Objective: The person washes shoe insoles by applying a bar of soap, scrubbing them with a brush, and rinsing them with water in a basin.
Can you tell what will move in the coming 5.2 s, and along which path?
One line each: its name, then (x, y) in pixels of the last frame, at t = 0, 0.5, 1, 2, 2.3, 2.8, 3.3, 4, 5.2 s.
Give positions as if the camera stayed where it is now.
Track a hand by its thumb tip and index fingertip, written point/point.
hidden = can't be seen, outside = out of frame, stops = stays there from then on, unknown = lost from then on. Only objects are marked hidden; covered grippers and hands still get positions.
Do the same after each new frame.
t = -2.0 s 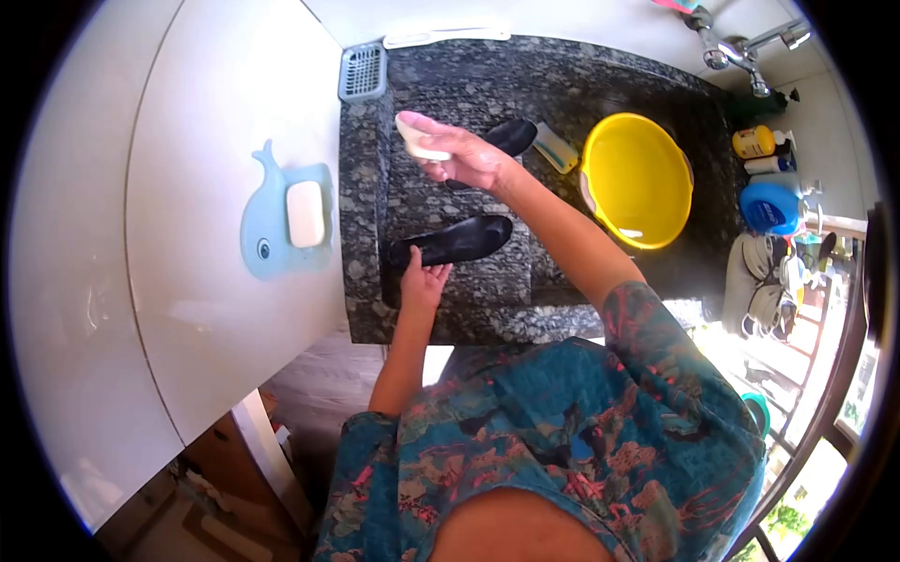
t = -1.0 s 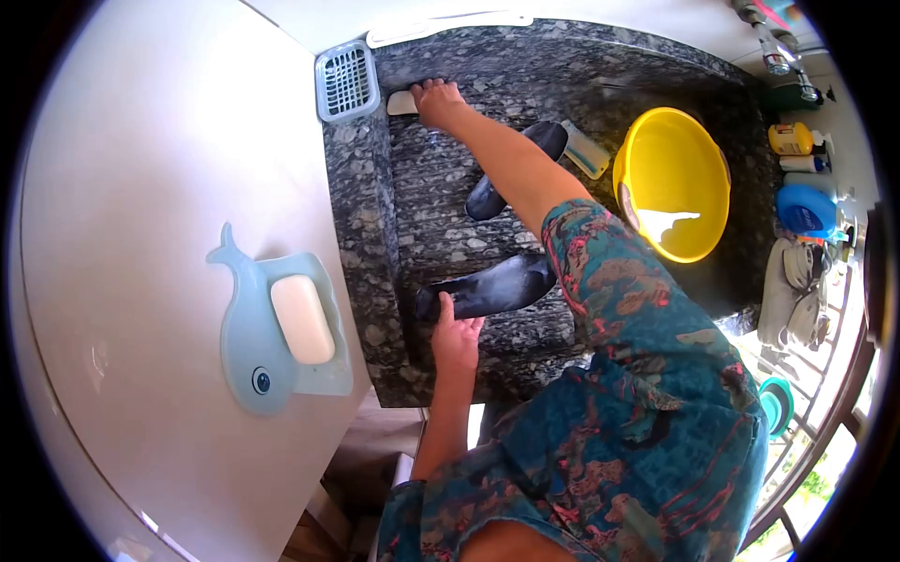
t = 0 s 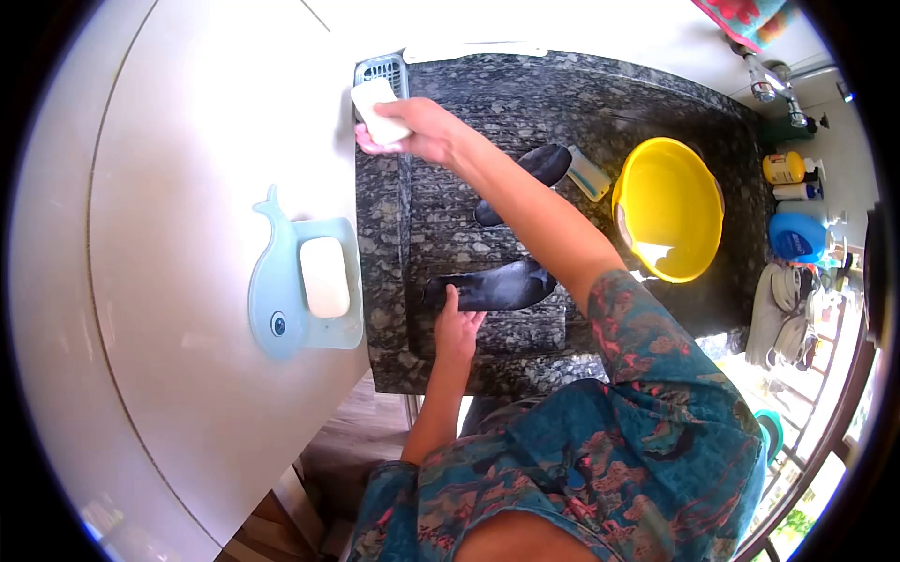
white bar of soap: (380, 110) (383, 92) stops
black shoe insole: (491, 288) (478, 274) (498, 279) (514, 220) (510, 227) (513, 223) (515, 198) (520, 200) (521, 224)
black shoe insole: (532, 174) (532, 174) (532, 174) (485, 195) (478, 198) (475, 198) (467, 200) (471, 203) (483, 191)
left hand: (448, 286)/(462, 281) (430, 277)/(459, 265) (460, 299)/(450, 303) (502, 266)/(483, 236) (502, 261)/(485, 231) (503, 260)/(483, 232) stops
right hand: (375, 106)/(368, 112) (459, 251)/(446, 237) (533, 268)/(517, 243) (514, 188)/(509, 166) (488, 186)/(482, 161) (491, 181)/(490, 161) (478, 207)/(455, 194) (452, 181)/(451, 153) (491, 188)/(495, 160)

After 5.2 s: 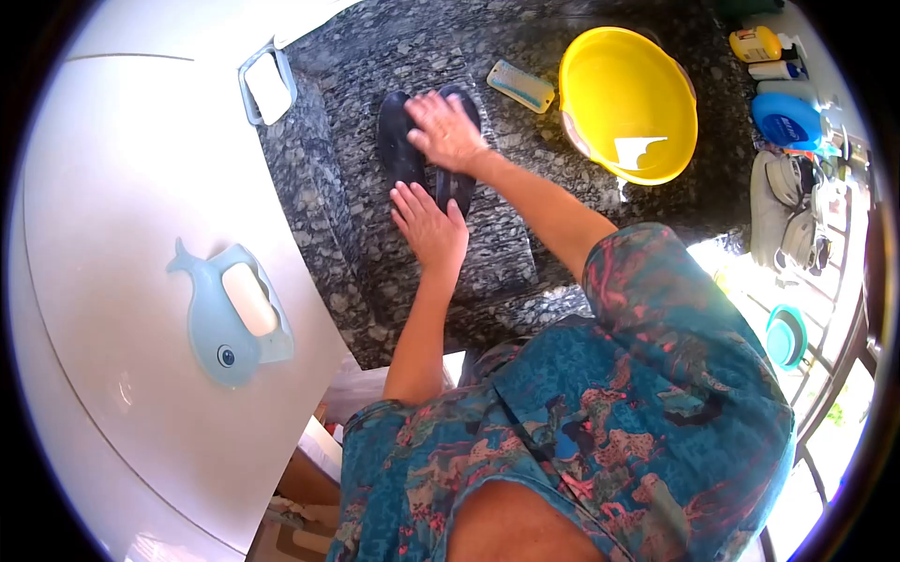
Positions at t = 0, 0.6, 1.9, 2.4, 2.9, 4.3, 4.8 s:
black shoe insole: (456, 162) (451, 164) (408, 135) (387, 148) (383, 155) (373, 151) (359, 165)
black shoe insole: (399, 143) (403, 166) (455, 162) (428, 176) (424, 171) (417, 175) (410, 166)
left hand: (452, 202)/(413, 183) (387, 101)/(367, 73) (385, 184)/(375, 183) (389, 199)/(382, 199) (391, 204)/(379, 207) (397, 208)/(387, 221) (394, 210)/(387, 222)
right hand: (413, 135)/(410, 104) (474, 184)/(469, 140) (396, 191)/(380, 169) (392, 142)/(390, 111) (378, 139)/(375, 109) (417, 151)/(425, 110) (360, 122)/(358, 91)

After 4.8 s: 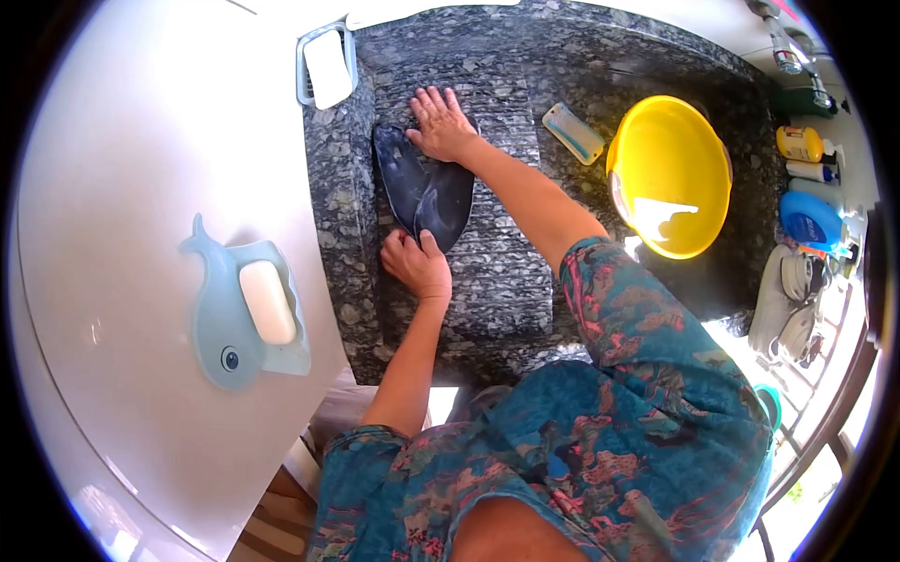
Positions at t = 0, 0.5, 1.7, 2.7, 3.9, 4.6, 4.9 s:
black shoe insole: (399, 176) (404, 174) (401, 173) (428, 178) (446, 171) (455, 173) (445, 167)
black shoe insole: (450, 190) (453, 182) (462, 196) (496, 212) (504, 220) (504, 176) (500, 172)
left hand: (426, 232)/(414, 241) (426, 231)/(412, 237) (439, 235)/(424, 240) (449, 237)/(433, 240) (437, 233)/(429, 243) (500, 242)/(487, 223) (489, 232)/(484, 202)
right hand: (408, 131)/(413, 98) (452, 209)/(442, 178) (426, 184)/(424, 165) (416, 180)/(417, 145) (475, 250)/(465, 218) (511, 205)/(505, 175) (486, 185)/(493, 149)

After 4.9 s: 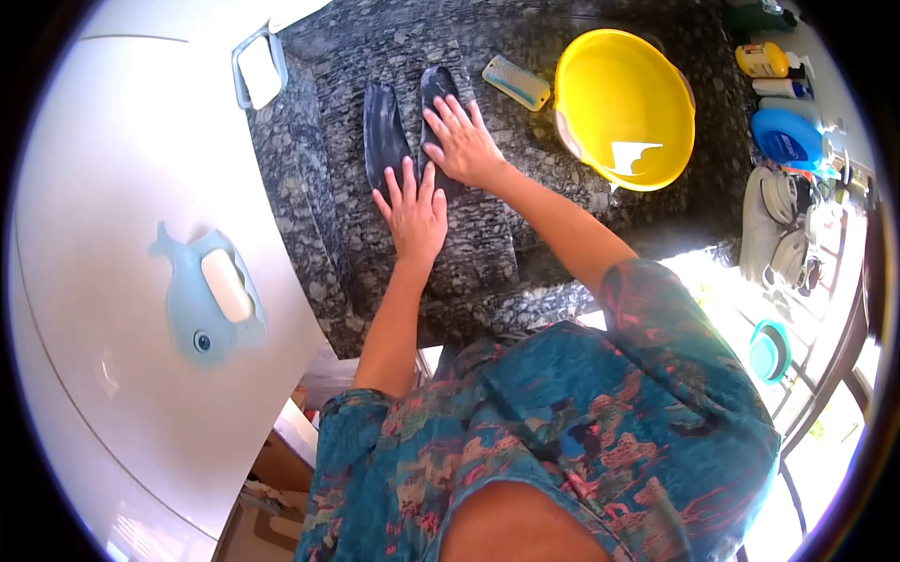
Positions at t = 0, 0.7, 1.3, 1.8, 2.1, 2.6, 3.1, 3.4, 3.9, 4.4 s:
black shoe insole: (384, 136) (372, 146) (381, 144) (381, 142) (381, 141) (381, 138) (373, 149) (374, 151) (375, 149) (382, 143)
right hand: (428, 145)/(429, 110) (404, 150)/(393, 127) (382, 120)/(374, 94) (434, 133)/(453, 70) (451, 134)/(472, 122) (465, 73)/(465, 50) (451, 196)/(444, 166) (596, 107)/(598, 111) (506, 88)/(509, 59) (522, 92)/(526, 83)

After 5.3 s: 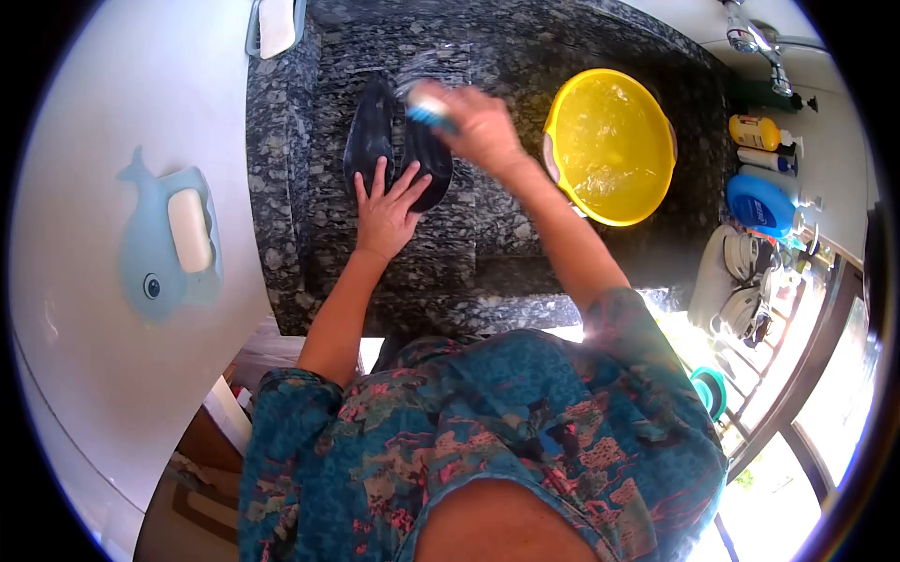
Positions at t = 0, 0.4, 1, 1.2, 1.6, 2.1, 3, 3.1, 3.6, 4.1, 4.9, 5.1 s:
black shoe insole: (368, 138) (371, 137) (372, 132) (372, 134) (375, 131) (371, 136) (371, 136) (371, 136) (365, 119) (376, 147) (383, 144) (385, 139)
black shoe insole: (427, 152) (420, 137) (422, 136) (418, 121) (427, 132) (434, 133) (439, 146) (438, 139) (426, 69) stops
scrub brush with blue bristles: (433, 111) (415, 142) (409, 74) (413, 137) (417, 81) (432, 147) (433, 117) (424, 80) (420, 83) (380, 131) (384, 117) (384, 87)
left hand: (413, 209)/(429, 177) (423, 210)/(424, 185) (425, 200)/(430, 178) (425, 208)/(432, 184) (425, 192)/(429, 172) (441, 206)/(442, 196) (451, 199)/(457, 184) (451, 193)/(456, 180) (387, 193)/(377, 155) (384, 205)/(385, 194) (403, 189)/(407, 176) (406, 191)/(409, 177)
right hand: (434, 133)/(427, 88) (406, 164)/(391, 132) (384, 88)/(378, 62) (403, 156)/(387, 129) (401, 96)/(396, 73) (430, 167)/(407, 141) (429, 138)/(409, 112) (409, 99)/(398, 70) (412, 97)/(400, 71) (377, 154)/(356, 123) (381, 136)/(360, 110) (379, 105)/(359, 77)

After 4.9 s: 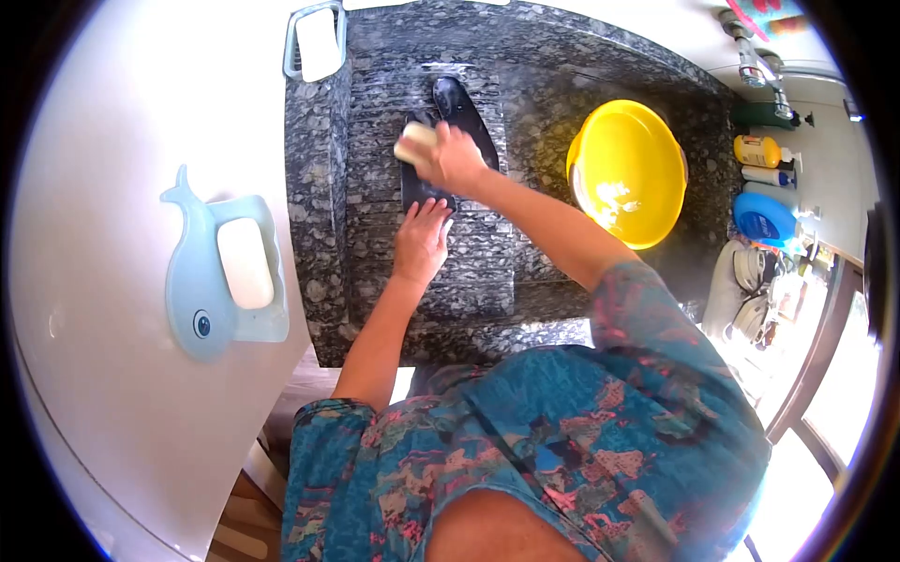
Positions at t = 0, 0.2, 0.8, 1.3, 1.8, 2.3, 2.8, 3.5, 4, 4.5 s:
black shoe insole: (423, 176) (425, 171) (427, 173) (433, 164) (413, 177) (417, 157) (466, 164) (483, 172) (459, 185) (452, 180)
black shoe insole: (468, 126) (468, 126) (468, 126) (468, 126) (468, 126) (488, 156) (449, 126) stops
scrub brush with blue bristles: (425, 149) (422, 118) (422, 134) (451, 110) (480, 177) (524, 216) (547, 136) (431, 173) (435, 124) (428, 109)
left hand: (445, 221)/(449, 208) (448, 222)/(450, 209) (450, 219)/(451, 205) (463, 212)/(455, 207) (409, 119)/(400, 117) (450, 110)/(429, 90) (422, 149)/(409, 143) (427, 203)/(427, 208) (417, 211)/(418, 220) (415, 209)/(414, 214)
right hand: (420, 167)/(399, 140) (415, 135)/(396, 106) (416, 155)/(397, 125) (439, 111)/(444, 76) (479, 193)/(479, 150) (531, 232)/(509, 196) (540, 148)/(550, 119) (421, 196)/(400, 167) (421, 143)/(410, 115) (415, 123)/(402, 91)

